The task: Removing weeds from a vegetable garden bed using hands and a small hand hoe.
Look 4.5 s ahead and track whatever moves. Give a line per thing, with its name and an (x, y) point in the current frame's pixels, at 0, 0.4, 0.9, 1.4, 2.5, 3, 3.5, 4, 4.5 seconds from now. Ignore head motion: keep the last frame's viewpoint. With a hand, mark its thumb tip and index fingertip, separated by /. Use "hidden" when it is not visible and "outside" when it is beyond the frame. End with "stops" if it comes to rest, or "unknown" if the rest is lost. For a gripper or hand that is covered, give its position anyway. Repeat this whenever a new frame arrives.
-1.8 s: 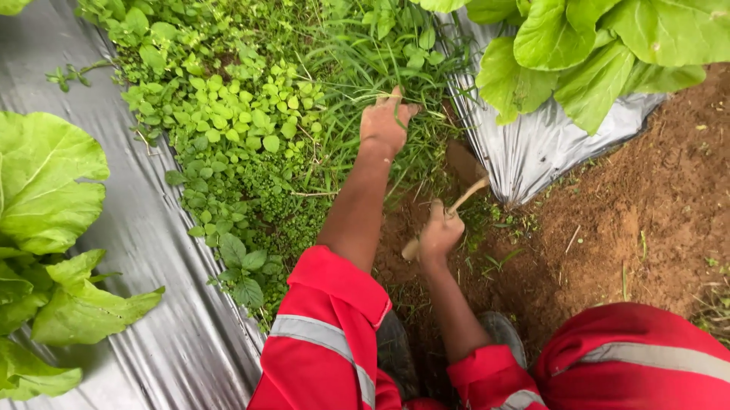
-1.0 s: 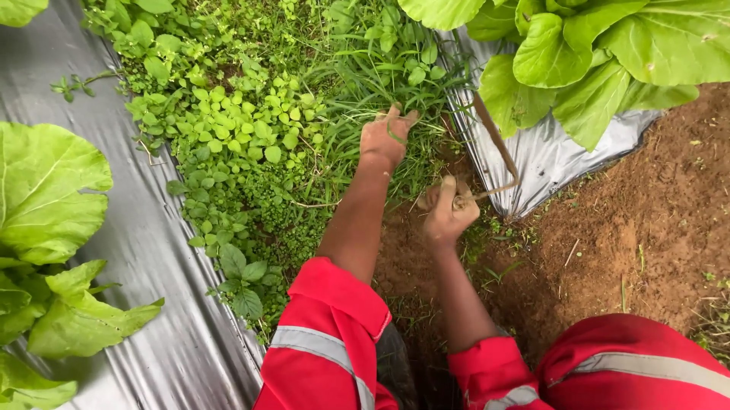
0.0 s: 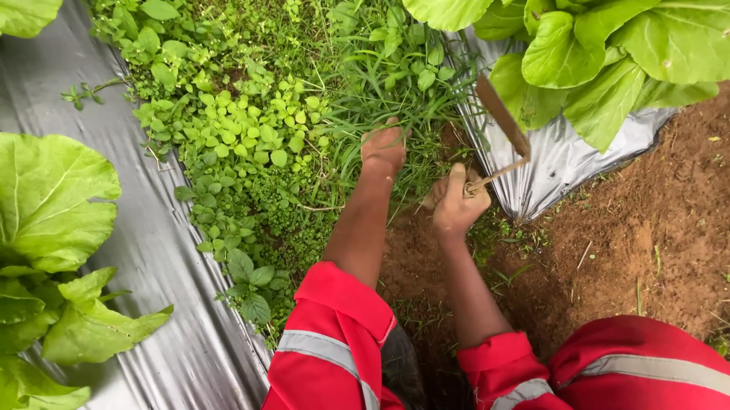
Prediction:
small hand hoe with wooden handle: (496, 174) (463, 171) (461, 164) (449, 164) (455, 186) (453, 205) (464, 212) (496, 243) (474, 219)
left hand: (400, 145)/(397, 137) (399, 147)/(397, 140) (397, 147)/(397, 150) (392, 152)/(391, 157) (392, 156)/(396, 150) (389, 153)/(394, 153) (387, 157)/(394, 156) stops
right hand: (459, 164)/(450, 189) (438, 173)/(431, 191) (432, 167)/(430, 188) (426, 171)/(424, 191) (431, 190)/(428, 211) (428, 211)/(425, 233) (441, 208)/(429, 227) (452, 215)/(436, 240) (442, 214)/(431, 241)

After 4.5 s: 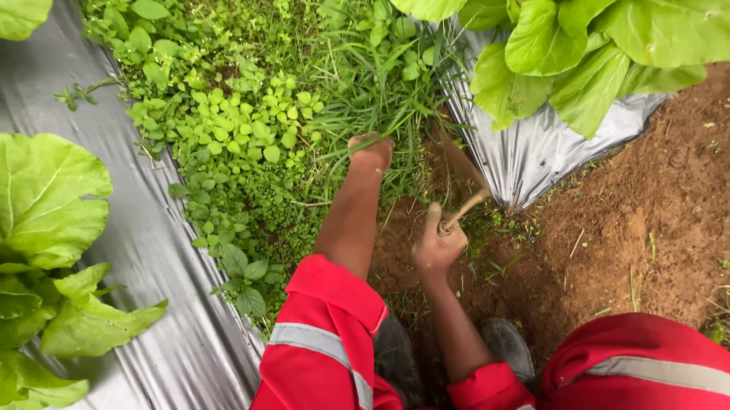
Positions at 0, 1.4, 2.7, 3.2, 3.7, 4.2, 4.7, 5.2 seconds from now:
small hand hoe with wooden handle: (464, 210) (452, 185) (442, 158) (429, 165) (427, 142) (435, 147) (435, 163) (436, 178)
clump of long grass weeds: (379, 132) (377, 135) (375, 138) (373, 141) (376, 140) (382, 147) (380, 157) (380, 165)
left hand: (379, 156)/(386, 152) (376, 160)/(382, 157) (373, 163)/(376, 165) (374, 169)/(379, 165) (399, 182)/(399, 174) (406, 204)/(395, 162) (396, 166)/(391, 161) (400, 184)/(394, 180)
right hand: (432, 205)/(422, 232) (428, 176)/(421, 192) (423, 173)/(419, 190) (421, 183)/(417, 199) (416, 156)/(417, 175) (425, 163)/(423, 181) (425, 178)/(422, 195) (428, 200)/(426, 212)

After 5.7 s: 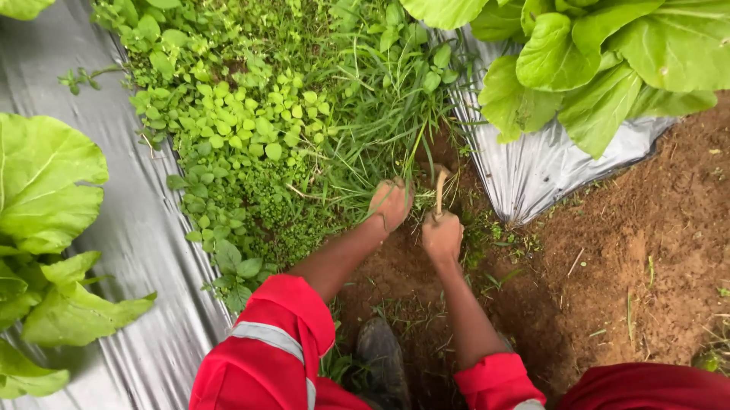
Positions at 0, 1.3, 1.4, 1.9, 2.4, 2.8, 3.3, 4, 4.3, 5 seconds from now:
small hand hoe with wooden handle: (439, 199) (442, 231) (445, 247) (450, 249) (441, 210) (459, 229) (457, 222) (456, 219) (453, 218) (446, 205)
clump of long grass weeds: (381, 179) (380, 205) (382, 213) (371, 224) stops
left hand: (404, 198)/(400, 190) (395, 224)/(396, 216) (395, 231)/(402, 219) (386, 243)/(390, 236) (385, 242)/(382, 241) (382, 244)/(383, 239) (382, 242)/(386, 231) (385, 239)/(384, 229) (386, 238)/(386, 228) (389, 238)/(379, 238)
right hand: (429, 216)/(427, 226) (431, 249)/(427, 262) (431, 262)/(424, 278) (436, 256)/(432, 279) (430, 219)/(425, 234) (443, 230)/(433, 249) (441, 224)/(431, 243) (436, 230)/(430, 250) (436, 218)/(427, 236) (427, 218)/(425, 237)

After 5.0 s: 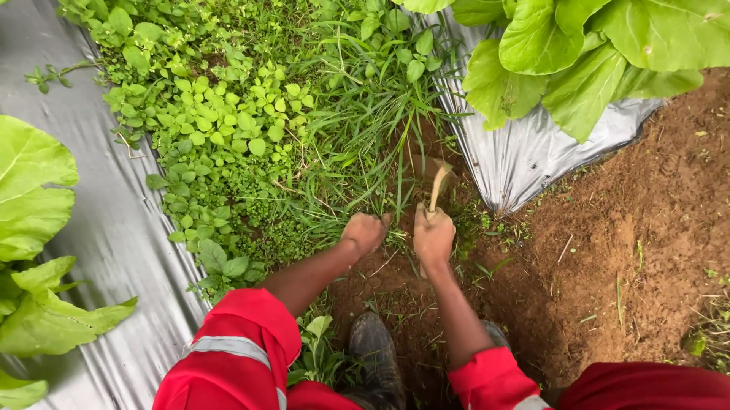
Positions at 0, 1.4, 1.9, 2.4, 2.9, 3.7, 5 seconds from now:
small hand hoe with wooden handle: (435, 196) (436, 265) (430, 258) (427, 260) (427, 258) (421, 251) (368, 233)
clump of long grass weeds: (359, 213) (352, 222) (316, 270) (275, 307) (257, 365) (268, 398) hidden
left hand: (379, 231)/(369, 232) (367, 239)/(372, 226) (335, 287)/(327, 282) (317, 351)/(304, 326) (326, 333)/(324, 305) (359, 361)/(336, 352) (376, 105)/(371, 109)
right hand: (416, 210)/(414, 230) (410, 278)/(408, 299) (414, 256)/(416, 270) (410, 259)/(414, 273) (403, 258)/(407, 272) (402, 255)/(404, 275) (362, 234)/(368, 244)

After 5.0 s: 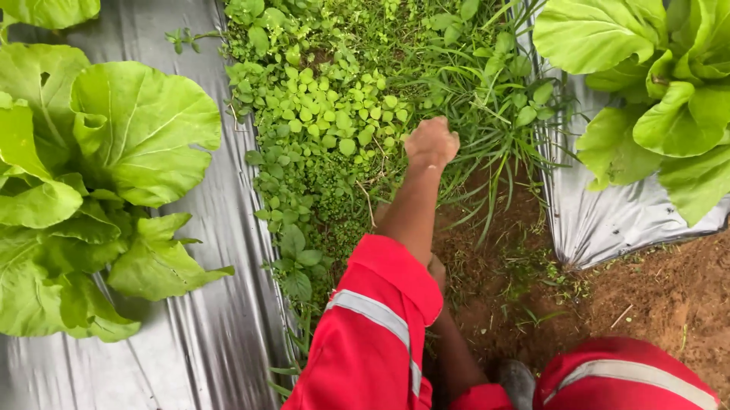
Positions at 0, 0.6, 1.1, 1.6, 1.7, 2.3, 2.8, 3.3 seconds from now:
left hand: (456, 137)/(447, 139) (415, 111)/(412, 117) (376, 117)/(369, 123) (381, 125)/(376, 126) (385, 126)/(379, 127) (391, 137)/(385, 137) stops
right hand: (413, 253)/(417, 263) (519, 99)/(525, 110) (506, 102)/(522, 106) (523, 119)/(522, 104) (518, 131)/(524, 113) (503, 144)/(510, 127) (508, 139)/(501, 132) (505, 139)/(501, 140)

